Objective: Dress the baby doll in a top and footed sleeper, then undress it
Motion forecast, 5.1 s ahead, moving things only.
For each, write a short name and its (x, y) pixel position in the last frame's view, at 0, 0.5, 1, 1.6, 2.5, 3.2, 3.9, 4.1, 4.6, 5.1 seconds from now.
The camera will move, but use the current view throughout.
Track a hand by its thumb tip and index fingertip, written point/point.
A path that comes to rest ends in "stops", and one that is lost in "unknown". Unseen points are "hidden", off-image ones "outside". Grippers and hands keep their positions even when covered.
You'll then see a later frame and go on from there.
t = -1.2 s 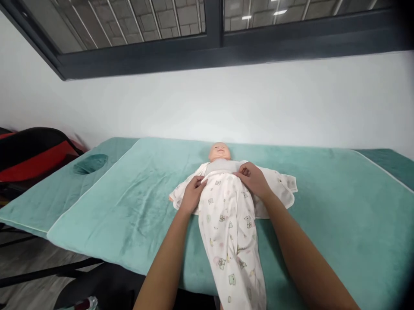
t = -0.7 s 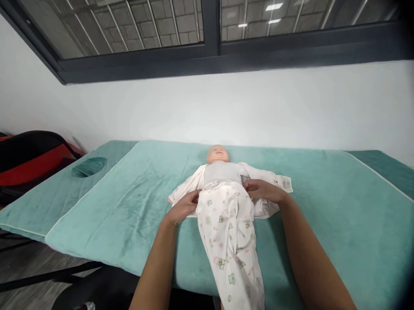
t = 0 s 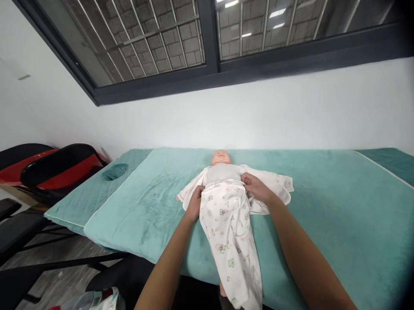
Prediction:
white patterned baby pants: (230, 237) (229, 237) (230, 235) (230, 229) (228, 225) (226, 204) (235, 238) (234, 238) (227, 258) (229, 280)
baby doll: (223, 178) (223, 178) (223, 178) (223, 178) (223, 178) (223, 178) (225, 180) (225, 181) (222, 192) (217, 195)
left hand: (210, 194)/(205, 195) (206, 195)/(207, 193) (212, 197)/(206, 195) (209, 195)/(207, 190) (179, 264)/(183, 260) (163, 229)/(177, 224) (223, 225)/(207, 208) (222, 225)/(207, 208) (221, 228)/(214, 215) (215, 272)/(214, 270)
right hand: (242, 187)/(244, 183) (244, 191)/(243, 187) (244, 194)/(241, 195) (244, 188)/(241, 183) (244, 189)/(240, 187) (246, 183)/(242, 180) (234, 189)/(237, 187) (234, 189)/(241, 194) (229, 272)/(238, 283) (234, 251)/(226, 245)

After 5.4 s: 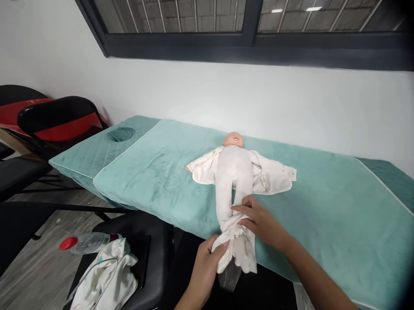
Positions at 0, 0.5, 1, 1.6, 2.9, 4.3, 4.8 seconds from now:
white patterned baby pants: (237, 239) (238, 241) (232, 241) (229, 242) (224, 249) (231, 217) (222, 200)
baby doll: (234, 168) (234, 168) (234, 168) (234, 168) (234, 168) (233, 162) (232, 160)
left hand: (227, 238)/(230, 244) (219, 217)/(228, 216) (220, 228)/(223, 213) (210, 215)/(214, 213) (215, 225)/(215, 228) (217, 185)/(215, 190) (215, 162)/(215, 171)
right hand: (242, 218)/(232, 213) (239, 229)/(238, 227) (239, 221)/(242, 220) (227, 237)/(224, 227) (224, 224)/(226, 225) (242, 191)/(237, 189) (235, 175)/(237, 174)

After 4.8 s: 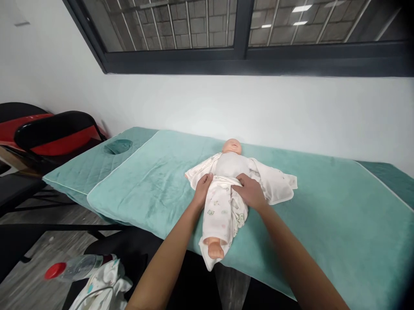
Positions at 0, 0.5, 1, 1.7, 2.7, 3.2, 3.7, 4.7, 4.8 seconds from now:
white patterned baby pants: (221, 214) (222, 216) (224, 216) (230, 208) (228, 203) (231, 206) (232, 205) (234, 202) (231, 202)
left hand: (213, 174)/(213, 183) (210, 200)/(213, 185) (211, 200)/(213, 189) (218, 181)/(219, 178) (218, 160)/(216, 162) (218, 169)/(216, 166) (216, 184)/(220, 177) (222, 169)/(221, 163) (220, 168)/(219, 164)
right hand: (234, 187)/(237, 185) (245, 205)/(246, 207) (247, 208)/(250, 211) (253, 171)/(255, 172) (249, 161)/(250, 167) (248, 166)/(250, 172) (251, 178)/(247, 172) (246, 168)/(247, 168) (247, 168)/(248, 168)

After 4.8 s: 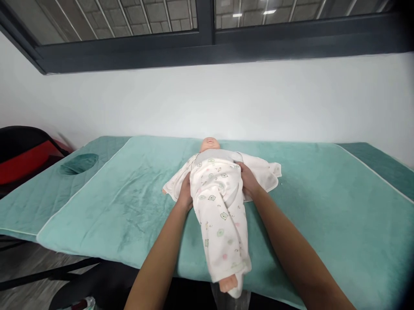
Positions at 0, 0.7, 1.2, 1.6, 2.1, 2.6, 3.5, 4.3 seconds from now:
left hand: (201, 176)/(201, 171) (204, 174)/(204, 172) (196, 167)/(198, 165) (207, 226)/(209, 218) (210, 283)/(220, 273) outside (216, 275)/(220, 254) (207, 277)/(217, 257)
right hand: (232, 171)/(234, 170) (227, 168)/(229, 170) (213, 154)/(216, 156) (246, 237)/(250, 241) (259, 260)/(255, 244) outside (230, 266)/(242, 238) (254, 262)/(255, 239)

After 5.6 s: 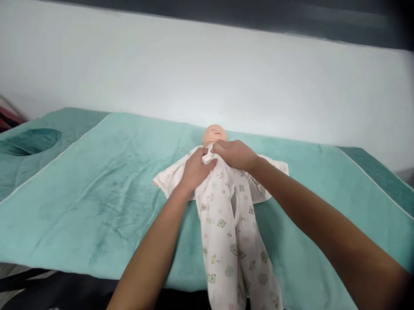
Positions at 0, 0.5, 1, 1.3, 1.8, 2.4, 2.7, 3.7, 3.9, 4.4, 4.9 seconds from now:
left hand: (214, 160)/(211, 157) (198, 165)/(198, 154) (218, 155)/(217, 156) (237, 161)/(228, 159) (230, 157)/(226, 163) (216, 153)/(212, 161) (210, 152)/(205, 158) (201, 184)/(205, 177) (202, 183)/(203, 176) (194, 175)/(194, 173) (224, 263)/(218, 262)
right hand: (216, 153)/(215, 155) (231, 158)/(232, 160) (242, 173)/(240, 173) (244, 172)/(243, 172) (249, 162)/(253, 166) (227, 152)/(232, 155) (231, 154)/(235, 157) (244, 171)/(240, 170) (244, 172)/(242, 171) (242, 165)/(243, 163) (241, 280)/(246, 283)

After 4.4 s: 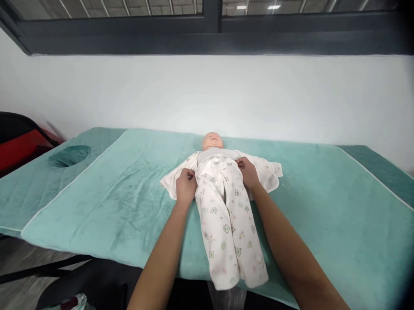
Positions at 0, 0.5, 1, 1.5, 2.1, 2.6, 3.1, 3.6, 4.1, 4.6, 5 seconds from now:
white patterned baby pants: (226, 215) (223, 210) (226, 223) (224, 218) (224, 227) (224, 227) (221, 224) (219, 226) (217, 226) (221, 235) (218, 233)
baby doll: (216, 162) (216, 162) (216, 162) (216, 162) (216, 162) (216, 162) (214, 168) (215, 168) (213, 169) stops
left hand: (194, 177)/(194, 175) (217, 247)/(213, 249) (214, 303)/(211, 283) (210, 293)/(219, 285) outside (196, 208)/(200, 196) (205, 204)/(210, 196) (203, 204)/(205, 196) (202, 203)/(204, 196) (200, 206)/(203, 197) (200, 206)/(202, 200)
right hand: (236, 166)/(237, 165) (229, 260)/(234, 264) outside/(246, 296) outside (268, 307)/(263, 303) (244, 204)/(234, 199) (234, 203)/(227, 203) (234, 219)/(226, 218) unknown

